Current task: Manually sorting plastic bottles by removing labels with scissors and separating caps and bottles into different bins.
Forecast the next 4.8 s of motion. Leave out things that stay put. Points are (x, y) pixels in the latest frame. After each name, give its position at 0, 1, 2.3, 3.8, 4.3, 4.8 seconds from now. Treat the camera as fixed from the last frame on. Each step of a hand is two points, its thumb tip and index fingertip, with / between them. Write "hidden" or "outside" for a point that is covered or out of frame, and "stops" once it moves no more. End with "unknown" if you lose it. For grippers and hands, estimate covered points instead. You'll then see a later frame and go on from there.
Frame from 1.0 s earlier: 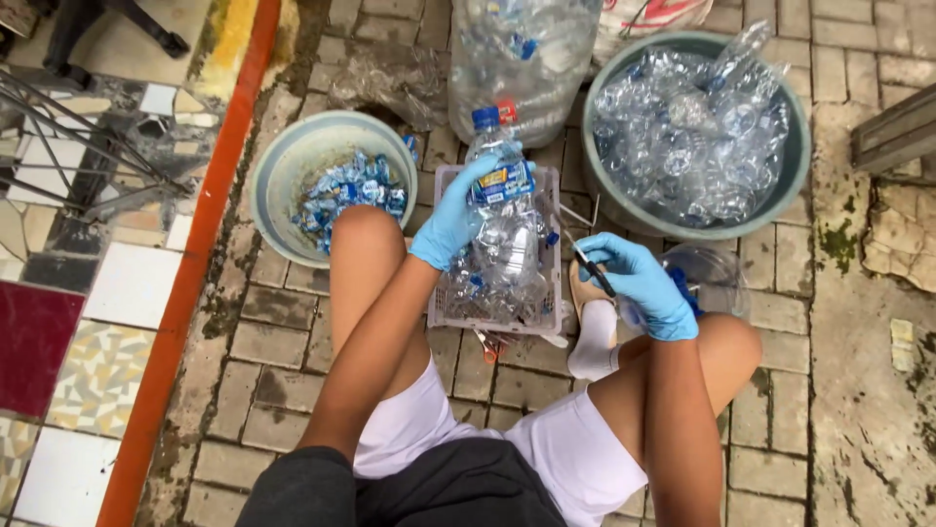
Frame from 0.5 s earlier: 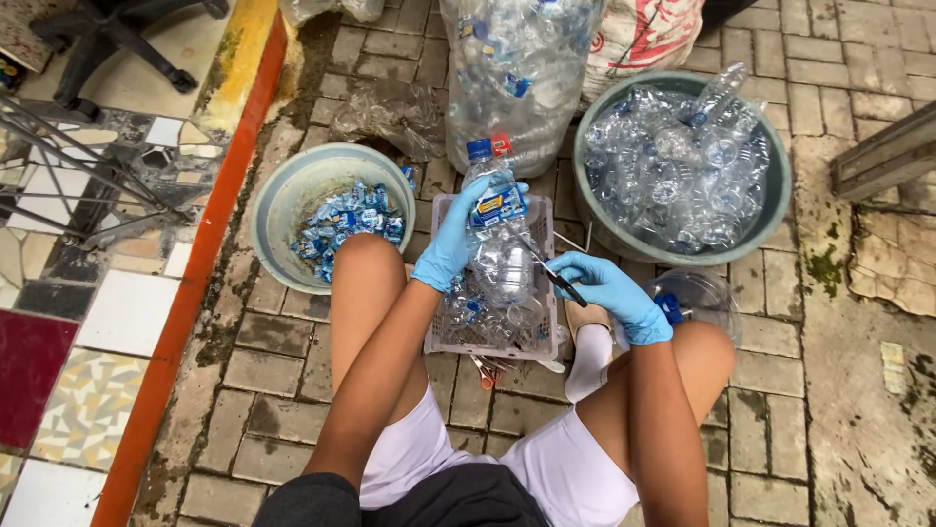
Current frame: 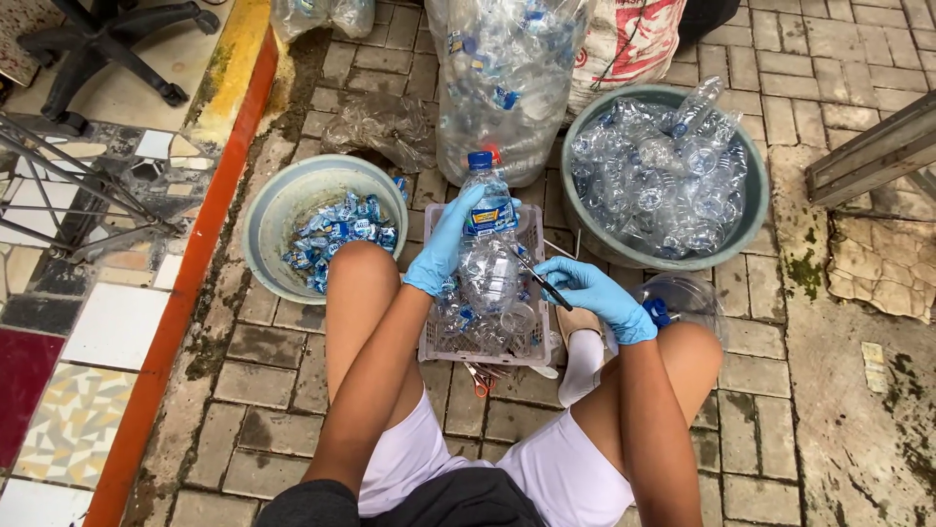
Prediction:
black-handled cutting tool: (546, 285) (538, 279) (536, 273) stops
left hand: (505, 178)/(497, 173) (511, 184)/(507, 182) (503, 176)/(506, 179) (516, 186)/(499, 175) (489, 193)/(465, 193) (513, 175)/(485, 180)
right hand: (546, 297)/(537, 273) (532, 297)/(529, 264) (533, 288)/(531, 258) stops

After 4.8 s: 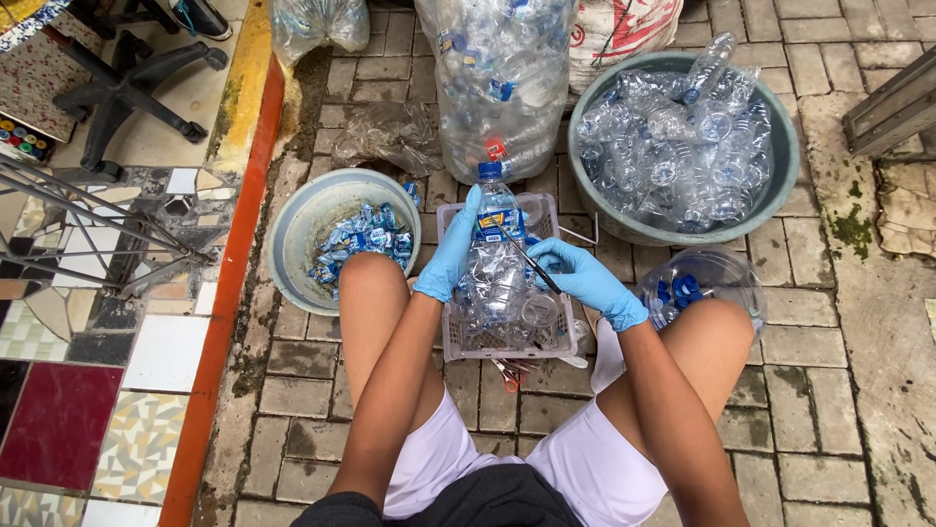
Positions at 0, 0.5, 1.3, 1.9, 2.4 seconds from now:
left hand: (496, 177)/(476, 185) (473, 192)/(479, 215) (500, 168)/(485, 184) (488, 168)/(480, 181) (492, 182)/(484, 211)

